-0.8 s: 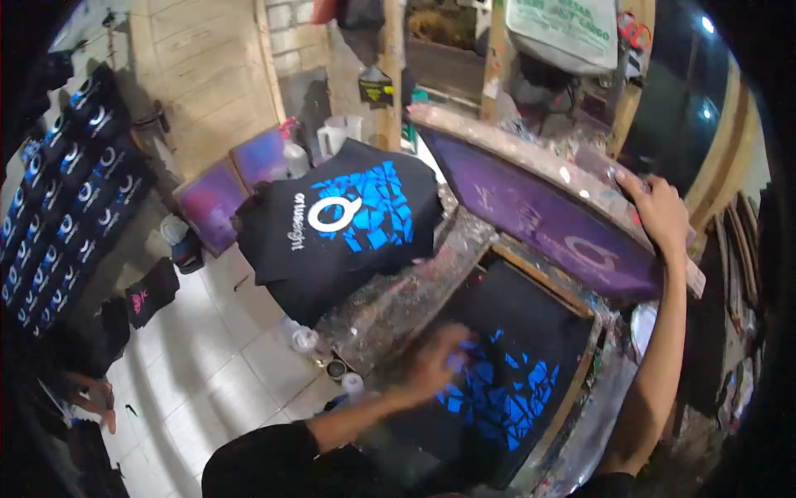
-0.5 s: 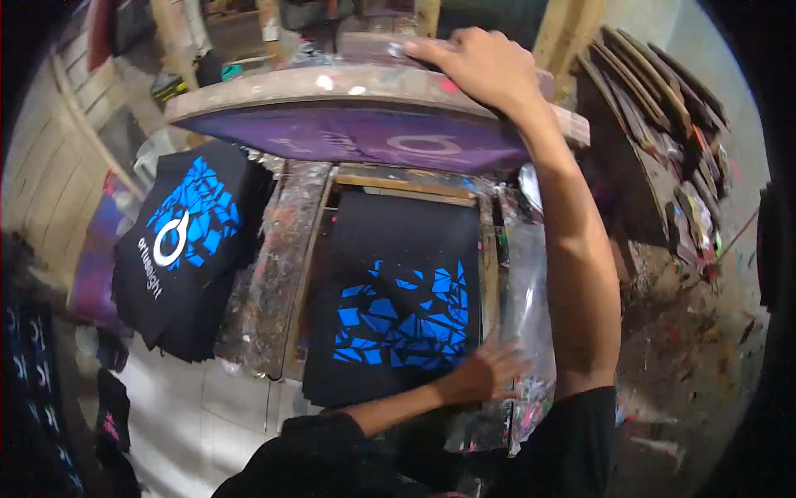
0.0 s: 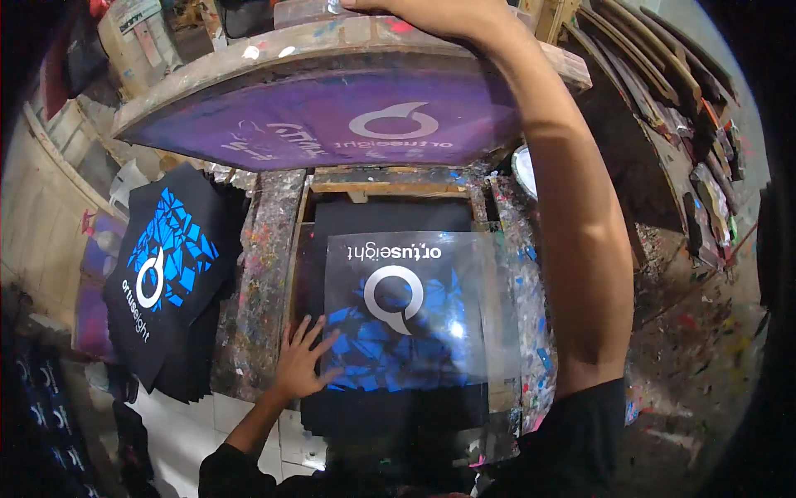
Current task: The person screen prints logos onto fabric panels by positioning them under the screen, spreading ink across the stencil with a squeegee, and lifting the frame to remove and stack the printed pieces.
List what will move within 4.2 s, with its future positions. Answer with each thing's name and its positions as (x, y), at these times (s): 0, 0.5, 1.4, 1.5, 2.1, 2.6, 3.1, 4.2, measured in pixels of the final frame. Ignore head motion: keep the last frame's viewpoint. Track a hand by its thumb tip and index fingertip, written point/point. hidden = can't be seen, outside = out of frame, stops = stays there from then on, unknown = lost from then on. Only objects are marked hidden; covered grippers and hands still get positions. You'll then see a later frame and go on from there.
wooden frame with purple screen: (342, 110) (312, 115) (368, 275) (363, 273) (357, 282) (353, 280) (359, 277) (319, 131)
wooden squeegee: (354, 10) (364, 21) (410, 266) (405, 216) (405, 208) (387, 247) (403, 348) (376, 30)
clear film with white logo: (417, 309) (432, 304) (551, 297) stops
black fabric panel with blue pattern: (396, 317) (391, 322) (391, 399) (391, 399) (391, 399) (391, 399) (391, 399) (257, 289)
left hand: (342, 370)/(338, 331) (385, 354)/(376, 328) (318, 369)/(312, 353) (316, 369)/(314, 357) (315, 378)/(321, 380) (318, 377)/(322, 376) (315, 370)/(319, 371) (143, 253)/(139, 252)
right hand: outside/(425, 3) (335, 20)/(408, 22) (405, 269)/(403, 254) (403, 226)/(404, 213) (405, 213)/(409, 208) (379, 254)/(387, 240) (397, 347)/(400, 335) (370, 25)/(437, 22)

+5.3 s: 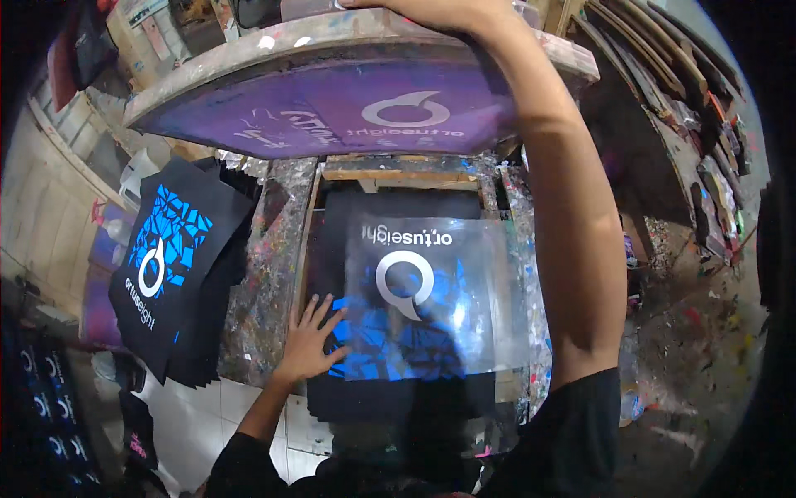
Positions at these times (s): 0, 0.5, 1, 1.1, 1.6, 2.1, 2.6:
wooden frame with purple screen: (354, 100) (355, 93) (376, 248) (372, 257) (359, 261) stops
wooden squeegee: (367, 6) (390, 8) (421, 287) (405, 295) (404, 236) (386, 266) (415, 233)
clear film with white logo: (433, 296) (429, 292) (557, 287) stops
black fabric panel with blue pattern: (400, 311) (407, 309) (403, 381) stops
left hand: (349, 350)/(343, 310) (358, 334)/(346, 302) (301, 324)/(306, 308) (315, 346)/(318, 333) (328, 362)/(330, 357) (325, 362)/(337, 369) (325, 364)/(331, 365)
right hand: outside/(427, 1) (352, 7)/(416, 0) (388, 291)/(408, 265) (394, 296)/(400, 279) (397, 239)/(398, 228) (380, 266)/(385, 255) (393, 242)/(409, 223)

